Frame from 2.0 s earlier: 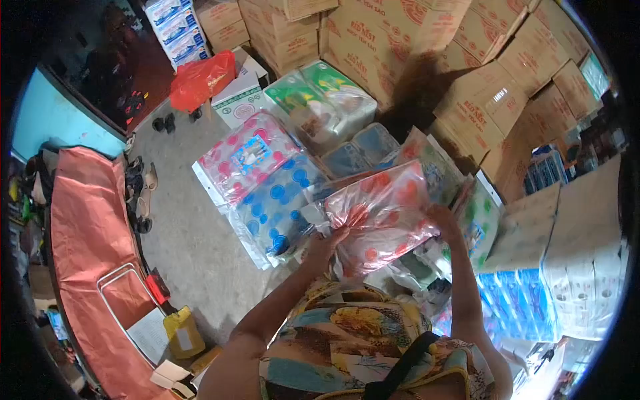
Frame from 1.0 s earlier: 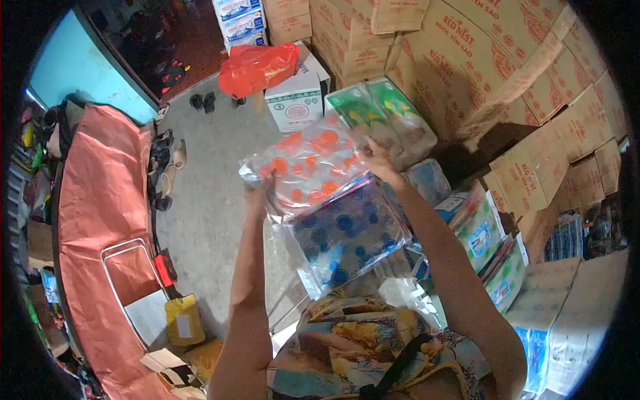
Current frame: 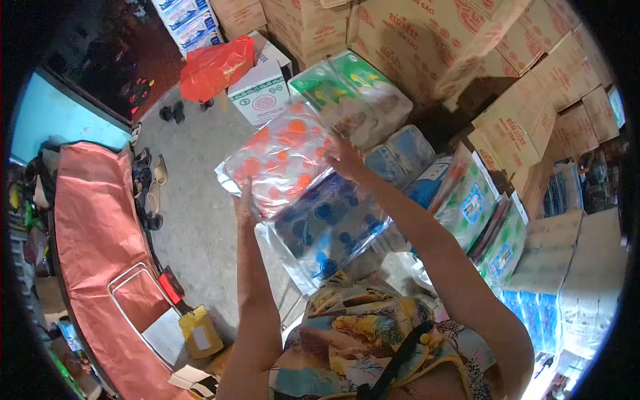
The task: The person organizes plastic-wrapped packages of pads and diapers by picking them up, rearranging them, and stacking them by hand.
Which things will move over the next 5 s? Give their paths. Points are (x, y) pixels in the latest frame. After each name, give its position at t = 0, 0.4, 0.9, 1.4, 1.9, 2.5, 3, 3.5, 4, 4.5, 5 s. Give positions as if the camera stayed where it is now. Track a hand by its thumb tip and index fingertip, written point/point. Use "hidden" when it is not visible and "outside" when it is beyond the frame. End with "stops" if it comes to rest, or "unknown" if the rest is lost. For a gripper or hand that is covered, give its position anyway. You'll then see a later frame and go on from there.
green-dotted plastic package: (470, 203) (470, 203) (470, 203) (474, 209) (473, 208) (470, 204) (472, 207) (464, 218) (471, 221) (445, 240) (342, 223)
left hand: (247, 181)/(246, 174) (240, 189)/(230, 191) (333, 201)/(320, 189) (425, 256)/(420, 248) (425, 255)/(417, 249) (431, 243)/(427, 246) (429, 243)/(426, 243) (429, 245)/(430, 246) (456, 240)/(451, 233) (405, 260)/(400, 252) (300, 243)/(297, 236)
right hand: (324, 157)/(330, 136) (358, 184)/(367, 156) (441, 250)/(451, 224) (455, 242)/(455, 229) (445, 244)/(447, 235) (450, 238)/(452, 222) (452, 233)/(454, 217) (431, 249)/(438, 231) (489, 223)/(487, 220) (502, 227)/(499, 212) (408, 203)/(403, 194)

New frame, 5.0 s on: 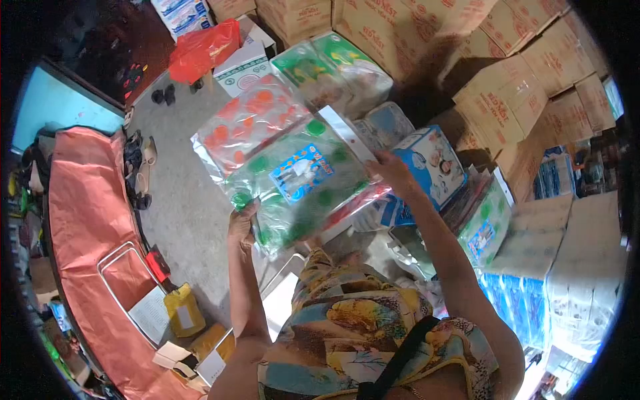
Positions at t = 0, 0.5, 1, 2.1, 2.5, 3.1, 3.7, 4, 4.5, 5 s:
green-dotted plastic package: (298, 182) (286, 182) stops
green-dotted plastic package: (485, 226) (485, 226) (485, 226) (490, 227) (470, 221) (452, 225) (446, 227) (413, 190) (270, 134) (241, 129)
left hand: (257, 202)/(256, 196) (249, 199)/(241, 194) (241, 183)/(213, 178) (410, 250)/(406, 235) (425, 246)/(423, 234) (427, 227)/(426, 227) (426, 223)/(420, 225) (384, 196)/(379, 190) (227, 148)/(226, 140) (200, 144)/(188, 146)
right hand: (367, 165)/(365, 157) (337, 167)/(348, 150) (373, 182)/(391, 159) (474, 254)/(478, 244) (440, 244)/(448, 236) (486, 211)/(493, 207) (484, 218)/(481, 216) (474, 184)/(470, 171) (323, 107)/(312, 97) (272, 97)/(286, 74)

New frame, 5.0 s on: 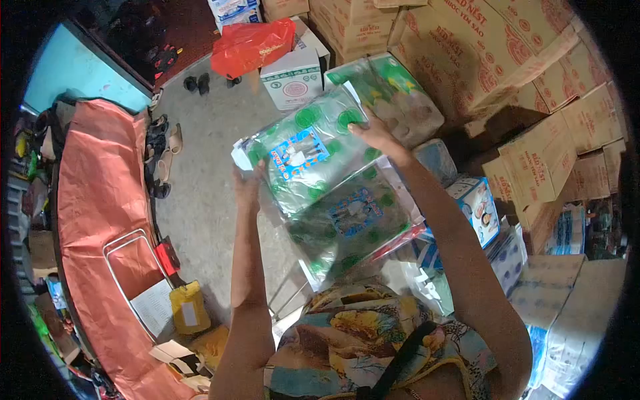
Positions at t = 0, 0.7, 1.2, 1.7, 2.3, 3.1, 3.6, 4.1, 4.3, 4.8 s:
navy-dotted plastic package: (508, 262) (508, 262) (508, 262) (506, 280) (498, 288) (471, 279) (474, 285) (464, 263) (426, 243) (356, 227)
left hand: (261, 163)/(241, 160) (341, 199)/(335, 160) (344, 195)/(333, 161) (453, 291)/(460, 270) (458, 304)/(459, 296) (461, 286)/(450, 279) (460, 279)/(453, 275) (444, 265)/(439, 257) (385, 250)/(386, 243) (301, 244)/(283, 238)
right hand: (350, 128)/(364, 104) (412, 187)/(426, 170) (476, 283)/(496, 268) (485, 298)/(493, 286) (465, 306)/(476, 291) (499, 260)/(501, 253) (513, 272)/(516, 263) (512, 252)/(516, 242) (491, 225)/(489, 206) (414, 177)/(413, 169)

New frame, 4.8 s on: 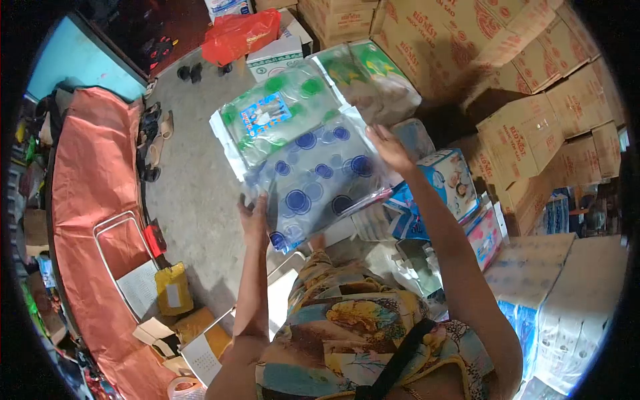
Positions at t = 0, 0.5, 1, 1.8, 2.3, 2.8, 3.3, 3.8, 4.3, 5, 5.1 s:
pink-dotted plastic package: (484, 235) (484, 235) (484, 235) (485, 250) (483, 249) (449, 256) (434, 267) (399, 182) (277, 113) (276, 110) (273, 108)
left hand: (261, 194)/(249, 193) (260, 199)/(251, 193) (260, 190)/(238, 179) (429, 272)/(425, 264) (439, 288)/(432, 268) (425, 259)/(421, 257) (412, 268)/(415, 263) (348, 197)/(339, 183) (229, 136)/(225, 134) (239, 145)/(221, 138) (235, 144)/(218, 139)
right hand: (370, 130)/(373, 128) (375, 162)/(378, 152) (411, 181)/(429, 168) (454, 269)/(465, 256) (457, 261)/(472, 246) (458, 254)/(464, 248) (471, 265)/(466, 260) (470, 173)/(463, 157) (332, 75)/(340, 70) (320, 111)/(327, 80) (318, 116)/(323, 84)

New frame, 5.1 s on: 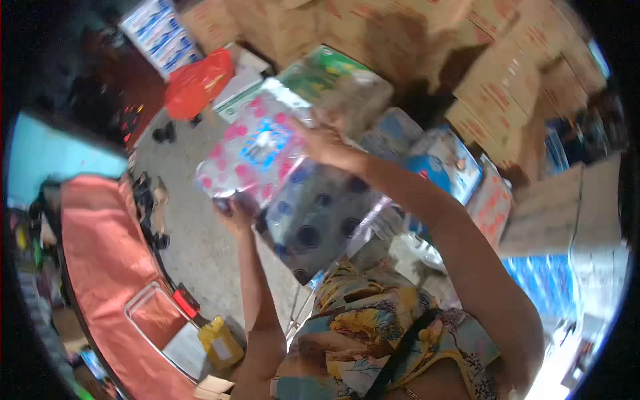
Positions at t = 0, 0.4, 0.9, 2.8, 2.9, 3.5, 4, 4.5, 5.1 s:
orange-dotted plastic package: (490, 203) (490, 203) (497, 213) (489, 236) (490, 236) (355, 202) (321, 203) (309, 207) (325, 194)
left hand: (230, 199)/(211, 198) (298, 195)/(270, 182) (447, 252)/(445, 252) (461, 248)/(462, 245) (467, 246)/(469, 242) (290, 234)/(289, 221) (245, 246)/(246, 242) (254, 236)/(272, 220) (232, 211)/(207, 202)
right hand: (297, 147)/(290, 115) (388, 179)/(399, 149) (463, 248)/(481, 226) (521, 235)/(516, 231) (503, 236)/(512, 226) (424, 154)/(416, 149) (381, 166)/(385, 147) (344, 191)/(345, 157) (411, 168)/(427, 143)

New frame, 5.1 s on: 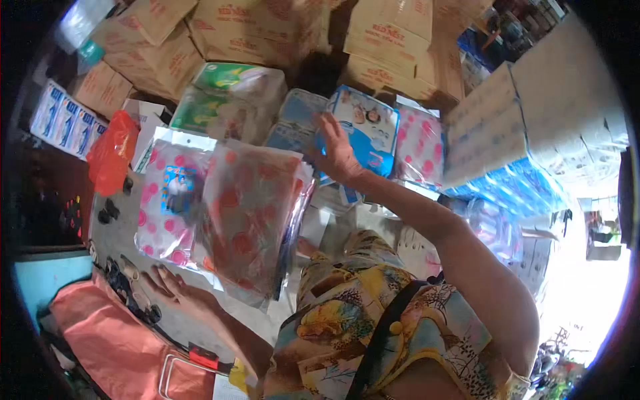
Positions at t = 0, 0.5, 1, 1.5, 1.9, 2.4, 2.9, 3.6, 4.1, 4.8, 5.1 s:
pink-dotted plastic package: (419, 145) (419, 145) (421, 143) (425, 141) (427, 157) (421, 163) (428, 165) (384, 159) (252, 178) (159, 198) (160, 202)
left hand: (163, 274)/(145, 274) (387, 195)/(382, 189) (400, 191)/(399, 195) (401, 192)/(399, 198) (421, 199)/(414, 200) (420, 193)/(416, 193) (424, 187)/(414, 189) (375, 207)/(368, 196) (217, 265)/(214, 251) (138, 250)/(131, 250) (146, 255)/(147, 267)
right hand: (312, 149)/(317, 117) (407, 165)/(415, 144) (419, 176)/(415, 158) (424, 167)/(417, 151) (426, 188)/(425, 158) (426, 198)/(419, 164) (452, 147)/(450, 145) (416, 125)/(416, 108) (370, 45)/(335, 74) (188, 146)/(187, 131) (176, 147)/(180, 128)

